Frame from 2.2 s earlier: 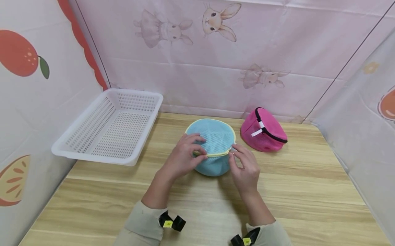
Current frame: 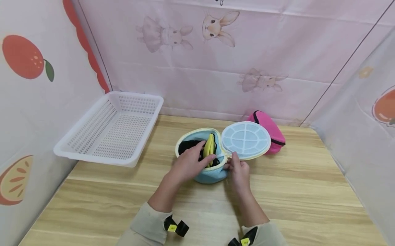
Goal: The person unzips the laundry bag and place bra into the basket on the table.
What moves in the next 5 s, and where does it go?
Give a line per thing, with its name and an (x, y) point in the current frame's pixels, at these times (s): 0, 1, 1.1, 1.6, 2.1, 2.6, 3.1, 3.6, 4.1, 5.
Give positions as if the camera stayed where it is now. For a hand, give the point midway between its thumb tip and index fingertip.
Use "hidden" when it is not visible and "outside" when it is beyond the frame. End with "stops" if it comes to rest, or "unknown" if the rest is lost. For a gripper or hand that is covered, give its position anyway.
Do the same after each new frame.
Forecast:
light blue mesh laundry bag with yellow trim: (209, 168) (210, 169) (210, 169) (210, 167) (209, 167) (209, 167) (204, 173) stops
yellow bra with black straps: (210, 146) (215, 146) (215, 146) (215, 143) (210, 136) (195, 127) (184, 125) (189, 125) (134, 118) (130, 140)
left hand: (207, 147) (210, 154) (210, 154) (208, 144) (198, 133) (178, 122) (169, 122) (171, 120) (117, 111) (118, 131)

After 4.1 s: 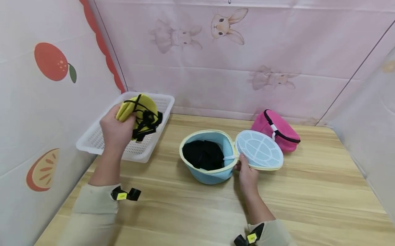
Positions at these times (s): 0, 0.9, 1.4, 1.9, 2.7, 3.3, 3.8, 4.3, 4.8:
light blue mesh laundry bag with yellow trim: (210, 171) (209, 171) (209, 170) (207, 169) (211, 167) (205, 166) (205, 165) (202, 158) (201, 157)
yellow bra with black straps: (141, 116) (140, 137) (140, 139) (129, 139) stops
black bra: (203, 154) (203, 154) (203, 154) (203, 154) (209, 154) (203, 149) (209, 153) (197, 115) (135, 102)
left hand: (129, 109) (131, 128) (131, 134) (153, 124) (209, 153) (205, 155) (205, 153) (193, 118) (133, 105)
right hand: (238, 154) (238, 154) (237, 154) (233, 153) (238, 150) (233, 146) stops

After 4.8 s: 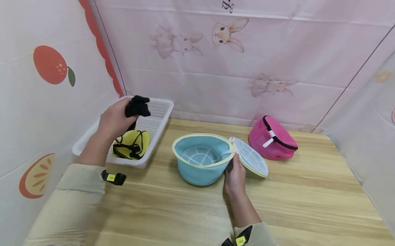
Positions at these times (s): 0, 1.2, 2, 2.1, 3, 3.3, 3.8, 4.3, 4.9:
light blue mesh laundry bag with yellow trim: (201, 163) (191, 142) (188, 129) stops
pink mesh laundry bag with black zipper: (272, 139) (272, 139) (272, 139) (272, 139) (268, 149) (260, 158) (249, 168) (224, 169) (218, 168)
black bra: (137, 107) (120, 132) stops
left hand: (134, 110) (145, 137) (189, 162) (193, 162) (206, 163) (209, 163) (214, 166) (216, 163) (217, 164)
right hand: (230, 151) (214, 135) (225, 133) (242, 130) (280, 146) (273, 155) (263, 167) (231, 167) (221, 166)

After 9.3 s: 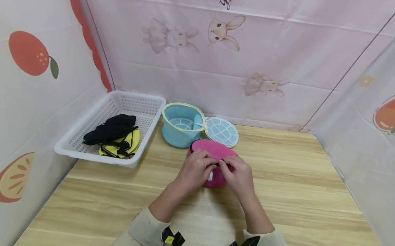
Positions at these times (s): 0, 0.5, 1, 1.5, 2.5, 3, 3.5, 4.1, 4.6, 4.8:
left hand: (214, 163) (209, 159) (206, 157) (219, 164) (209, 158) (216, 163) (213, 161) (208, 155) (216, 161) (215, 161)
right hand: (217, 161) (226, 158) (222, 160) (220, 162) (222, 160) (217, 161) (224, 159) (222, 161) (217, 161) (216, 161)

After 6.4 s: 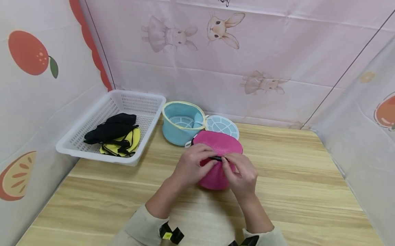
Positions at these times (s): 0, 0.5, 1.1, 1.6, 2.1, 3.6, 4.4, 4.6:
left hand: (214, 157) (215, 158) (215, 159) (212, 157) (209, 155) (204, 153) (213, 158) (212, 157)

